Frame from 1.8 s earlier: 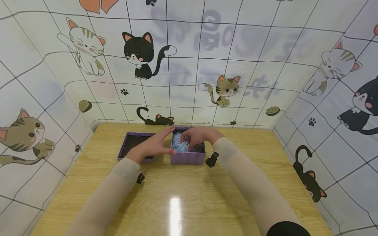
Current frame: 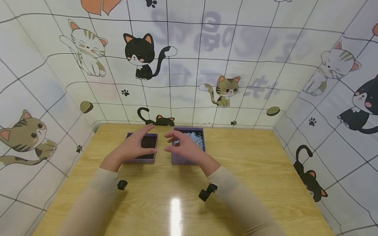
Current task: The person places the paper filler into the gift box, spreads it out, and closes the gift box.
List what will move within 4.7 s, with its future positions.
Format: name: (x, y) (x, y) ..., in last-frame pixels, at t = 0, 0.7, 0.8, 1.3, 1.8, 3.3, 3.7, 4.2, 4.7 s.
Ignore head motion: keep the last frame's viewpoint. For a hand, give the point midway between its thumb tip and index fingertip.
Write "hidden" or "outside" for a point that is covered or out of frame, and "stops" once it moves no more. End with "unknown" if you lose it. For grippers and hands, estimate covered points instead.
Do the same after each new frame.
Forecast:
purple gift box lid with bow: (140, 147) (140, 147) (140, 147) (139, 147) (138, 138) (168, 133) (179, 135) (187, 139) (189, 140)
left hand: (158, 137) (131, 146) (130, 147) (131, 150) (129, 141) (157, 139) (166, 141) (173, 143) (175, 144)
right hand: (166, 142) (151, 151) (151, 150) (152, 150) (150, 142) (185, 136) (195, 141) (205, 145) (210, 145)

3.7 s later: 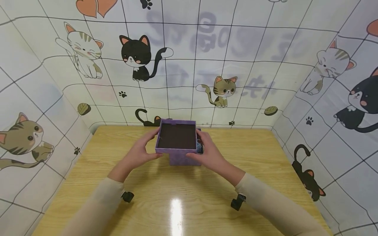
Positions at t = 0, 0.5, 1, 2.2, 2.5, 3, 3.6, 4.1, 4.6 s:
purple gift box lid with bow: (177, 136) (185, 140) (187, 141) (189, 142) (192, 141) (191, 133) (189, 135) stops
left hand: (164, 142) (171, 144) (172, 145) (172, 140) (174, 140) (173, 137) (171, 134) (175, 140) (174, 138)
right hand: (193, 142) (203, 146) (207, 146) (209, 141) (211, 141) (208, 136) (209, 131) (206, 139) (203, 137)

